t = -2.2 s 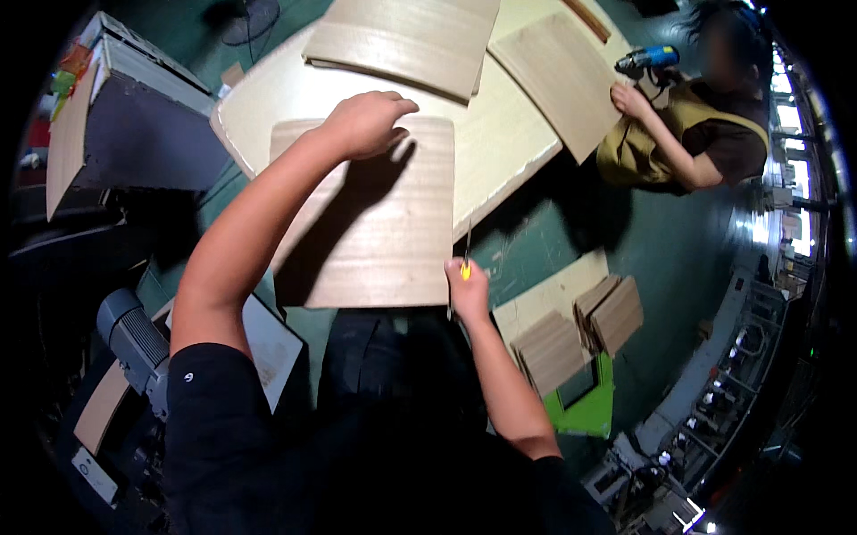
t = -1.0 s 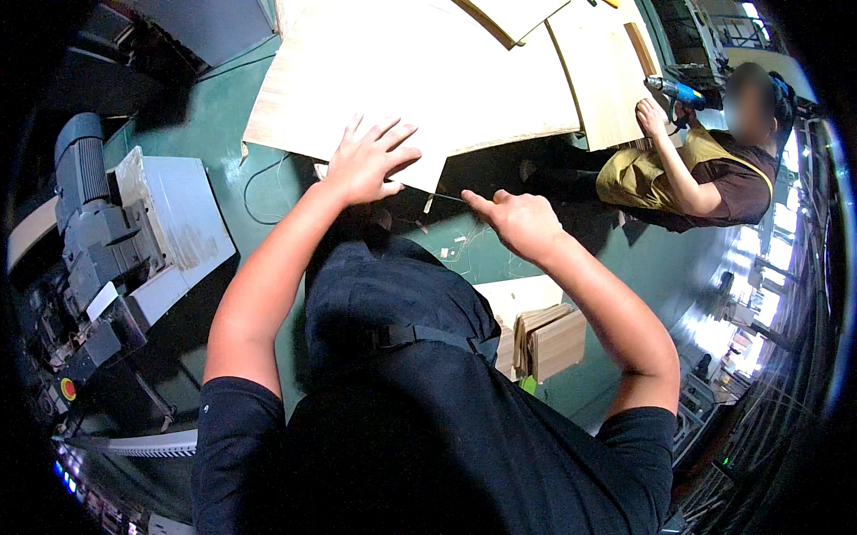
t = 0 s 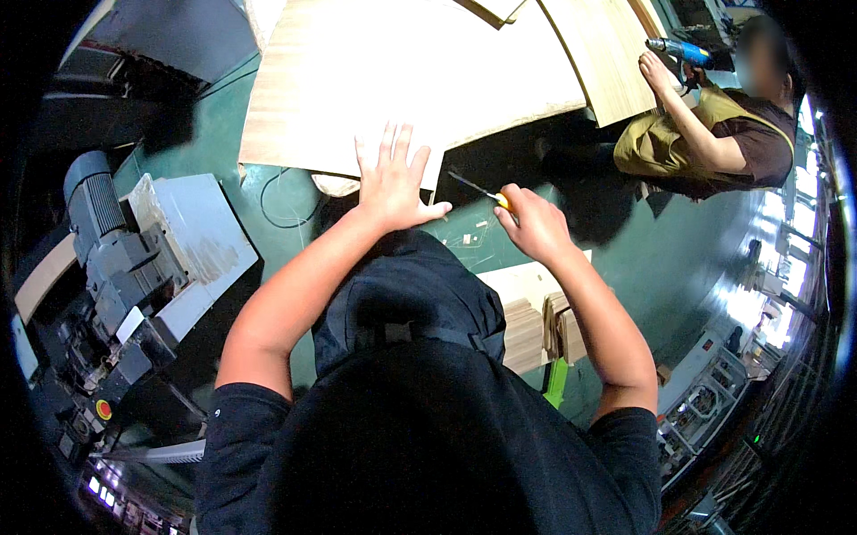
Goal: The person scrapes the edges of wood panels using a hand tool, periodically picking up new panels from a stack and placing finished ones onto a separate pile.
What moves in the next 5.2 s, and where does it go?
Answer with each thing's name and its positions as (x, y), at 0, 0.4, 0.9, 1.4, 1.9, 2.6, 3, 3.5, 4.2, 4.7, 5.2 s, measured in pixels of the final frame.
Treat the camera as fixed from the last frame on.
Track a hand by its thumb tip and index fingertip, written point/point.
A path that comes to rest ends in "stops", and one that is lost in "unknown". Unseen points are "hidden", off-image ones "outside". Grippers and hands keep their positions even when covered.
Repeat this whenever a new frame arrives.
curved light wood panel: (354, 80) (352, 80) (348, 80) (350, 81) (352, 83) (354, 82) (354, 86) (366, 85) (407, 79) (410, 81) (396, 72)
yellow utility knife: (497, 199) (483, 206) (481, 203) (471, 199) (468, 204) (456, 204) (455, 208) (464, 209) (426, 198) (416, 200) (457, 235)
left hand: (437, 203)/(421, 146) (427, 201)/(422, 150) (426, 199)/(422, 151) (425, 201)/(421, 150) (424, 200)/(420, 152) (421, 201)/(420, 152) (413, 203)/(417, 152) (394, 192)/(424, 154) (392, 188)/(409, 169) (387, 183)/(403, 180) (384, 182)/(406, 183)
right hand: (498, 209)/(509, 201) (498, 216)/(484, 198) (493, 212)/(484, 196) (478, 208)/(475, 194) (473, 214)/(473, 202) (459, 209)/(460, 200) (464, 211)/(458, 197) (443, 217)/(447, 217) (408, 195)/(410, 192) (403, 199)/(404, 199) (459, 246)/(466, 240)

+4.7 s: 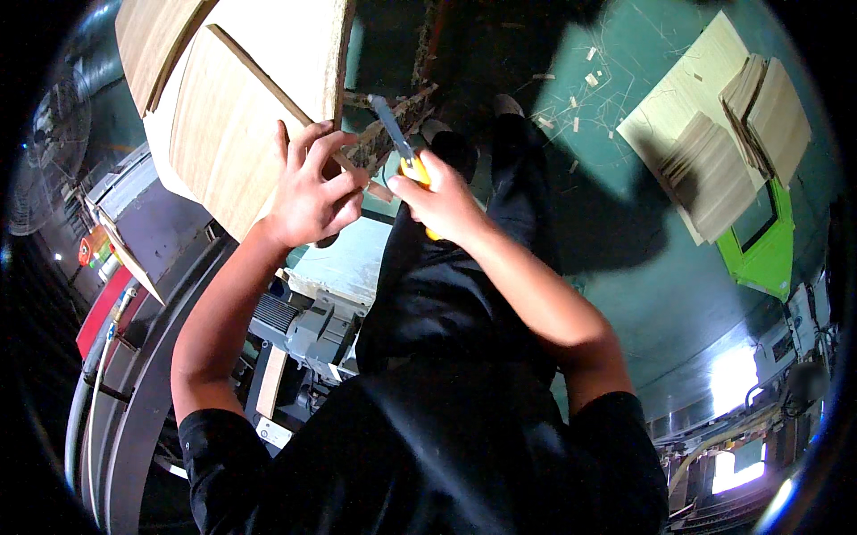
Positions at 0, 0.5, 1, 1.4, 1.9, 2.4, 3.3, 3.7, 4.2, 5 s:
curved light wood panel: (244, 136) (236, 142) (234, 149) (237, 150) (231, 151) (225, 145) (226, 145) (230, 149) (192, 187) (74, 220)
yellow utility knife: (412, 163) (451, 192) (412, 155) (416, 147) (427, 162) (410, 159) (414, 157) (457, 140) (436, 135) (86, 201)
left hand: (352, 198)/(360, 181) (354, 195)/(366, 178) (357, 198)/(370, 170) (359, 199)/(376, 167) (374, 193)/(371, 172) (369, 188)/(367, 170) (369, 186)/(367, 168) (360, 183)/(359, 138) (147, 231)/(127, 196) (56, 201)/(51, 176)
right hand: (392, 183)/(403, 173) (460, 208)/(475, 182) (422, 159)/(434, 145) (432, 158)/(433, 134) (394, 176)/(394, 176) (381, 180)/(385, 177) (398, 167)/(397, 165) (453, 151)/(455, 124) (422, 145)/(423, 124) (84, 255)/(49, 187)

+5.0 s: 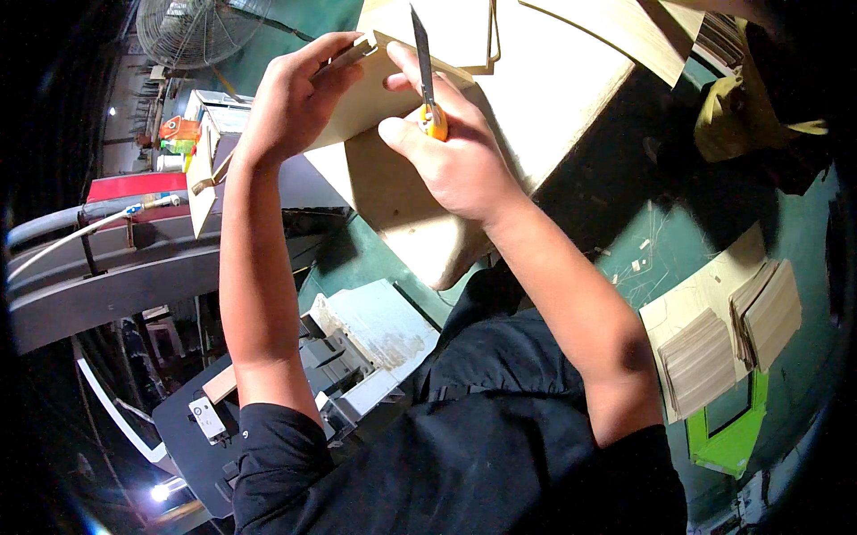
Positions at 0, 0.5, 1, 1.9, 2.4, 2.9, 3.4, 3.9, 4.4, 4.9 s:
curved light wood panel: (368, 100) (386, 174) (416, 188) (424, 187) (423, 187) (422, 187) (419, 188) (426, 200) (432, 205) (434, 204)
yellow utility knife: (431, 114) (507, 179) (556, 277) (536, 279) (545, 290) (536, 293) (527, 231) (526, 288) (523, 284) (539, 203)
left hand: (355, 67)/(358, 45) (404, 190)/(421, 151) (487, 261)/(487, 243) (484, 272)/(490, 222) (484, 270)/(489, 219) (491, 268)/(487, 231) (492, 262)/(489, 238) (471, 293)/(476, 283) stops
right hand: (383, 132)/(393, 58) (467, 176)/(471, 124) (541, 286)/(551, 270) (531, 292)/(542, 256) (541, 304)/(551, 269) (536, 307)/(535, 277) (530, 252)/(527, 225) (526, 311)/(525, 285) (522, 303)/(524, 274) (538, 220)/(542, 200)

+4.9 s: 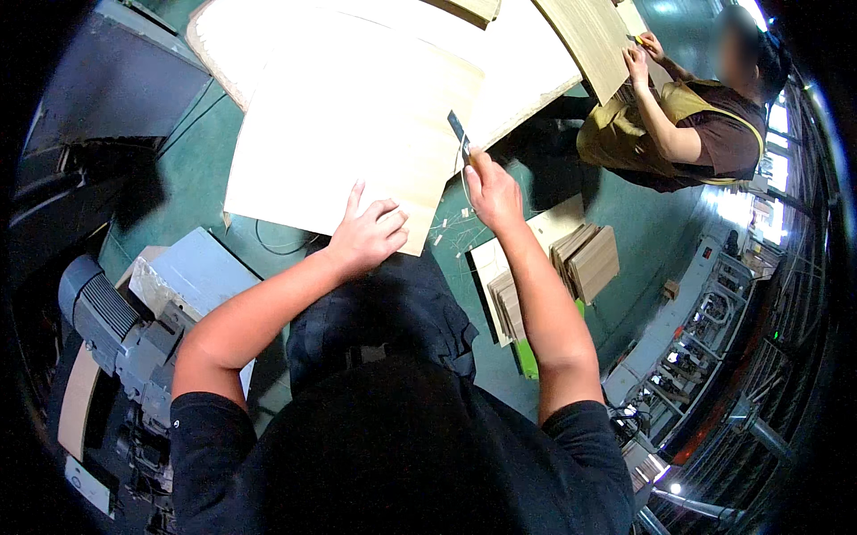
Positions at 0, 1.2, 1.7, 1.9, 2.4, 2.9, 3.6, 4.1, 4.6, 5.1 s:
curved light wood panel: (351, 134) (355, 134) (354, 133) (355, 133) (358, 133) (350, 113) (354, 127) (360, 120) (367, 114) (364, 115)
yellow utility knife: (471, 155) (451, 209) (451, 229) (471, 200) (485, 156) (464, 202) (474, 192) (476, 186) (455, 231) (457, 192)
left hand: (392, 239)/(398, 232) (384, 240)/(398, 179) (385, 239)/(397, 179) (384, 239)/(398, 179) (383, 234)/(396, 173) (355, 235)/(372, 179) (421, 211)/(422, 156) (413, 214)/(421, 161) (371, 232)/(404, 182) (371, 229)/(403, 187)
right hand: (469, 171)/(472, 153) (445, 225)/(454, 202) (446, 241)/(455, 216) (467, 216)/(473, 192) (479, 175)/(484, 154) (462, 220)/(462, 194) (477, 213)/(473, 189) (479, 206)/(472, 184) (453, 249)/(447, 224) (458, 209)/(455, 186)

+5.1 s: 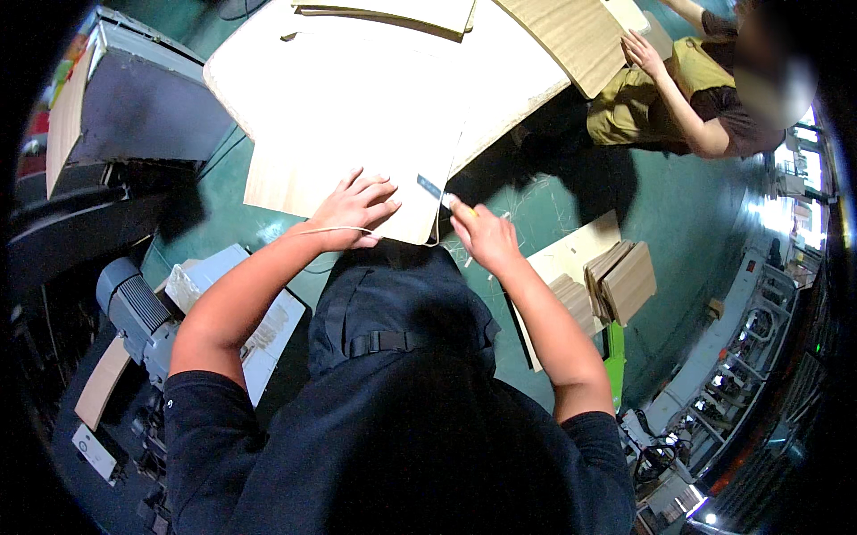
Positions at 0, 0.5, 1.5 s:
yellow utility knife: (454, 205) (452, 210) (453, 177)
left hand: (370, 243)/(398, 202) (421, 245)/(409, 193) (397, 258)/(397, 213)
right hand: (456, 222)/(452, 199) (453, 231)/(451, 207) (455, 197)/(455, 178)

